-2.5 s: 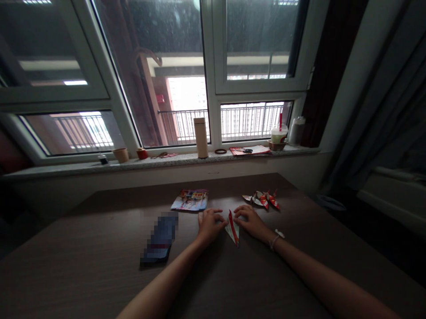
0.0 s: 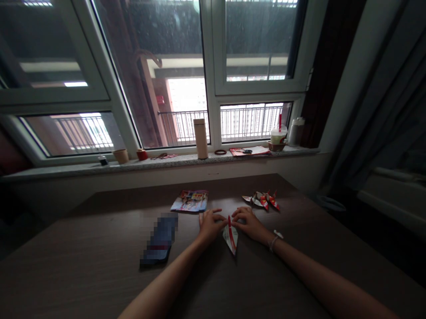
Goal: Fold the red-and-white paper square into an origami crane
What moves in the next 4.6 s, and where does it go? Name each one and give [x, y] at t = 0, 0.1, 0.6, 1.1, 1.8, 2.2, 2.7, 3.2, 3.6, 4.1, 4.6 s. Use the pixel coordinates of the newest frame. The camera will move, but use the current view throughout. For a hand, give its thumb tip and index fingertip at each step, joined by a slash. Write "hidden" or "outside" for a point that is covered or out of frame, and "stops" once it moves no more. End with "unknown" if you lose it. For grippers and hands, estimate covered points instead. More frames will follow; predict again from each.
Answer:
red-and-white folded origami paper: [230, 235] [230, 235] [230, 236] [231, 236] [229, 230] [231, 225] [230, 227] stops

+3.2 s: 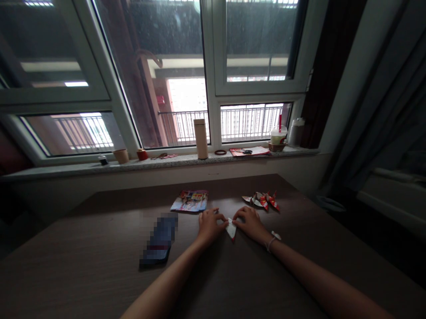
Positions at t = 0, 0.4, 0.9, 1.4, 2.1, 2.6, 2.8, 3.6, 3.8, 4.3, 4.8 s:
left hand: [227, 223]/[227, 221] [228, 222]/[226, 221] [226, 223]/[227, 217] [226, 224]/[227, 221] [228, 231]/[226, 220] [231, 236]/[227, 220] [231, 238]/[227, 220] [229, 234]/[226, 221] [227, 231]/[227, 221] [227, 231]/[225, 219] [221, 225]/[221, 224]
right hand: [232, 222]/[233, 221] [231, 220]/[233, 220] [233, 222]/[232, 220] [235, 223]/[232, 222] [233, 239]/[232, 223] [234, 244]/[233, 223] [235, 233]/[233, 224] [233, 237]/[233, 224] [234, 243]/[232, 222] [234, 230]/[232, 220] [234, 229]/[232, 220]

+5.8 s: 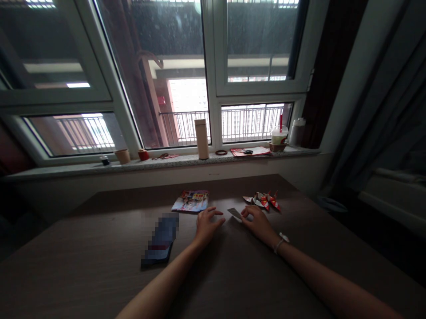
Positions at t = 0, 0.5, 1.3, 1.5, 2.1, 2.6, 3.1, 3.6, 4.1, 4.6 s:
red-and-white folded origami paper: [236, 214] [231, 220] [231, 226] stops
left hand: [222, 220]/[222, 215] [222, 219]/[222, 218] [228, 224]/[229, 221] [228, 225]/[228, 223] [225, 219]/[225, 221] [226, 227]/[226, 224] [225, 228]/[225, 223] [227, 234]/[225, 223] stops
right hand: [242, 217]/[244, 220] [237, 225]/[237, 225] [234, 227]/[233, 226] [235, 227]/[233, 223] [235, 227]/[232, 222] [235, 227]/[232, 222] [238, 219]/[237, 222] [240, 228]/[236, 229] stops

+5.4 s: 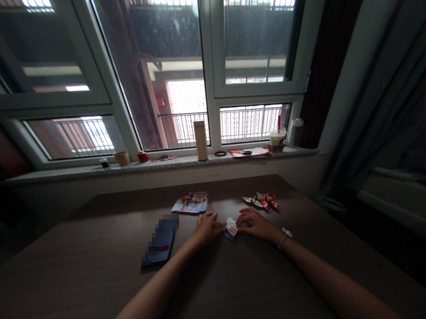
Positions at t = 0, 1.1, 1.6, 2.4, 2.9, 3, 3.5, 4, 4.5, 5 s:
left hand: [225, 229]/[225, 224] [223, 224]/[225, 224] [226, 221]/[225, 222] [224, 224]/[224, 220] [227, 221]/[226, 220] [228, 217]/[226, 220] [227, 222]/[226, 221] stops
right hand: [238, 231]/[237, 229] [237, 222]/[234, 222] [234, 221]/[235, 223] [235, 221]/[235, 221] [236, 221]/[235, 220] [235, 221]/[235, 220] [233, 221]/[234, 220] [235, 222]/[234, 219] stops

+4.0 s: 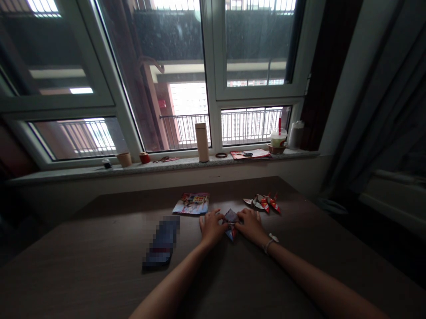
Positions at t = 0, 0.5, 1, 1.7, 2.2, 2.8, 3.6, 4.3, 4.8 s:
left hand: [225, 224]/[227, 221] [226, 222]/[226, 221] [226, 222]/[226, 222] [231, 228]/[225, 222] [231, 232]/[224, 219] [231, 234]/[223, 220] [231, 234]/[225, 221] [226, 217]/[227, 215] [224, 215]/[226, 215]

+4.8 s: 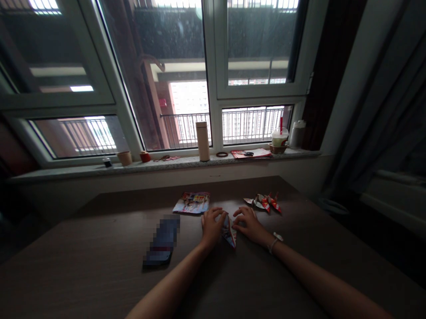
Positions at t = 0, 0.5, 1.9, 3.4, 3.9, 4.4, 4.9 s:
red-and-white folded origami paper: [229, 230] [230, 233] [229, 233] [229, 230] [228, 230] [231, 228] [236, 220]
right hand: [233, 227]/[234, 227] [233, 227]/[235, 228] [232, 220]/[232, 222] [231, 222]/[232, 223] [232, 225]/[233, 226] [236, 221]/[235, 223] [243, 216]/[241, 217]

